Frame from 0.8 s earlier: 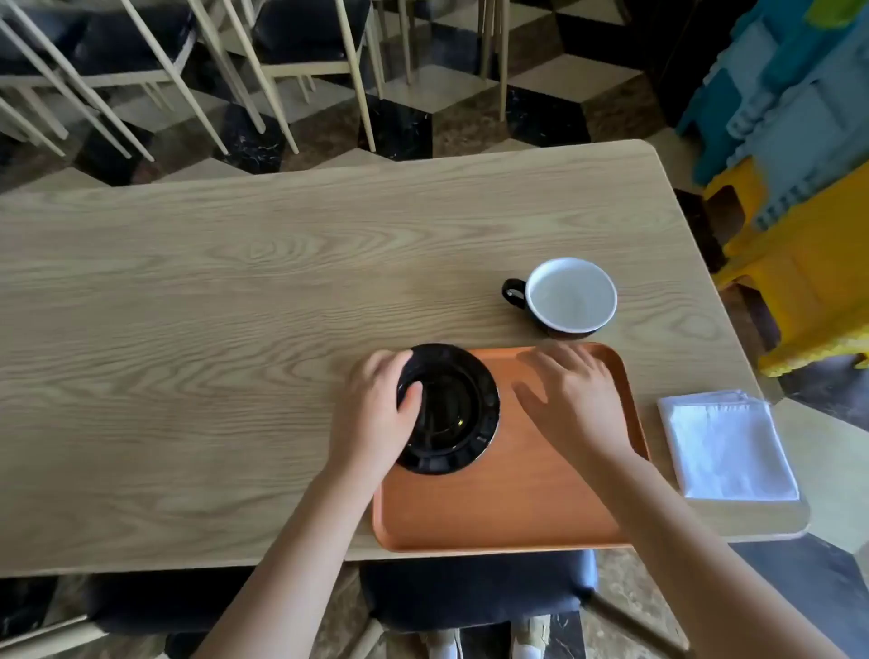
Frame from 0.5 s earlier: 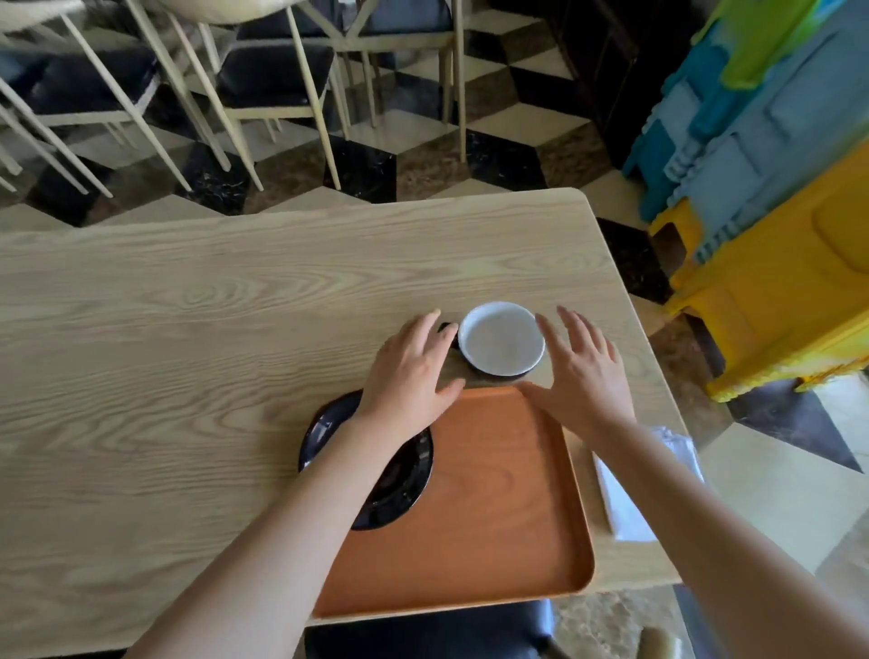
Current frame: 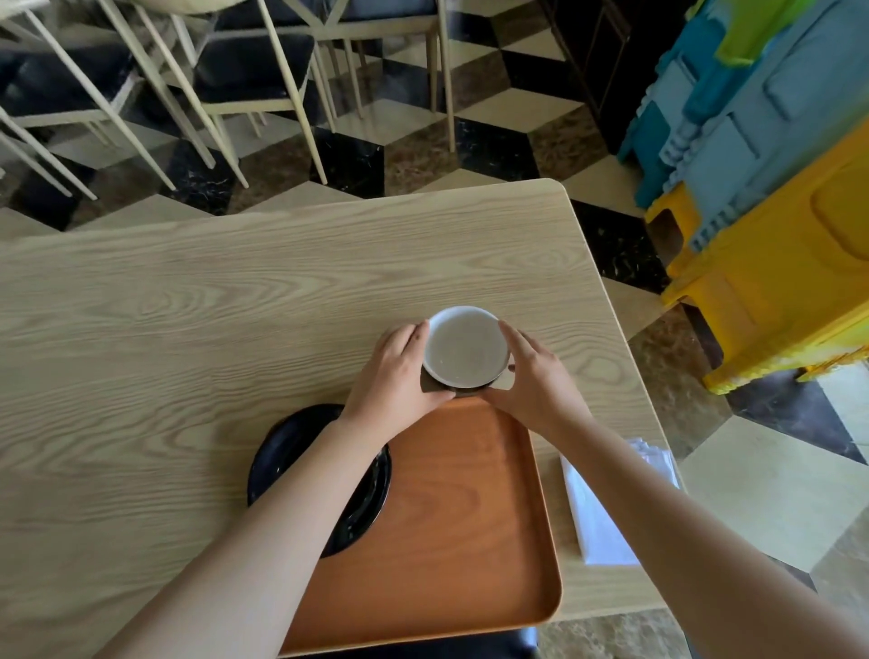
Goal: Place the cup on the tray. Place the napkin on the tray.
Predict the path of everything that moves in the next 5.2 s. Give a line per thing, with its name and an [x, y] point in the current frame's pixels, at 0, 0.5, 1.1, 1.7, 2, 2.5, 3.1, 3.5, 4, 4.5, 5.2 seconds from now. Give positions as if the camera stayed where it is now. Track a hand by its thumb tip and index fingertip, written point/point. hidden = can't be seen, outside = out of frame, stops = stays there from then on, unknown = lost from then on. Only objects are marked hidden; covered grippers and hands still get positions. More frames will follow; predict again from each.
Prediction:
black cup with white interior: [464, 349] [474, 393] [480, 440] [480, 422] stops
folded white napkin: [615, 507] [615, 507] [615, 507] [615, 507] [615, 507] [621, 501] [617, 529] [594, 536] [503, 550] [482, 558] [479, 562]
left hand: [447, 397]/[421, 323] [453, 446]/[421, 365] [462, 493]/[427, 419] [460, 474]/[427, 402] [478, 486]/[441, 416] [617, 572]/[606, 515] [584, 531]/[591, 536] [571, 535]/[584, 514] [454, 555]/[425, 515] [447, 599]/[443, 554] [467, 638]/[455, 552]
right hand: [474, 388]/[497, 317] [499, 446]/[505, 357] [512, 494]/[511, 403] [507, 474]/[508, 385] [528, 478]/[535, 399] [659, 547]/[657, 499] [667, 537]/[661, 496] [623, 536]/[608, 514] [554, 543]/[575, 530] [530, 588]/[523, 551] [526, 606]/[509, 546]

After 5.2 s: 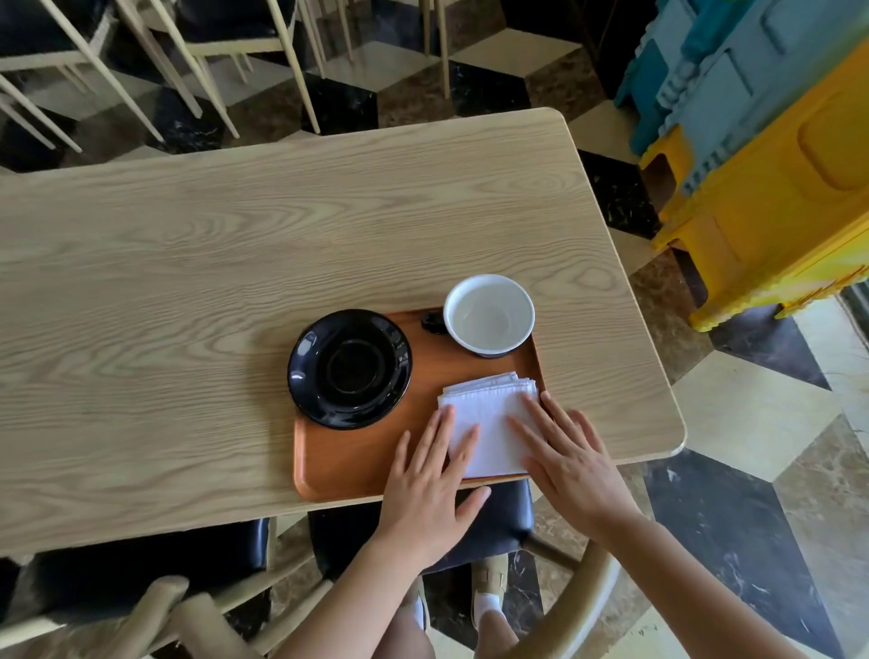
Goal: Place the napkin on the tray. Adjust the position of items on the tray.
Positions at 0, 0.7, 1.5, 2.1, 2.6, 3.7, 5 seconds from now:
black cup with white interior: [489, 315] [489, 315] [489, 315] [489, 315] [486, 315] [468, 332] [467, 331]
black saucer: [349, 368] [352, 368] [362, 390] [362, 393] stops
left hand: [481, 483]/[469, 423] [366, 458]/[358, 406] [341, 491]/[337, 443] [345, 486]/[339, 435] [457, 315]/[438, 270] [420, 335]/[426, 307] [463, 470]/[473, 428]
right hand: [529, 455]/[514, 417] [407, 434]/[397, 395] [403, 457]/[394, 425] [403, 459]/[396, 427] [509, 319]/[523, 281] [511, 331]/[495, 299] [510, 456]/[501, 425]

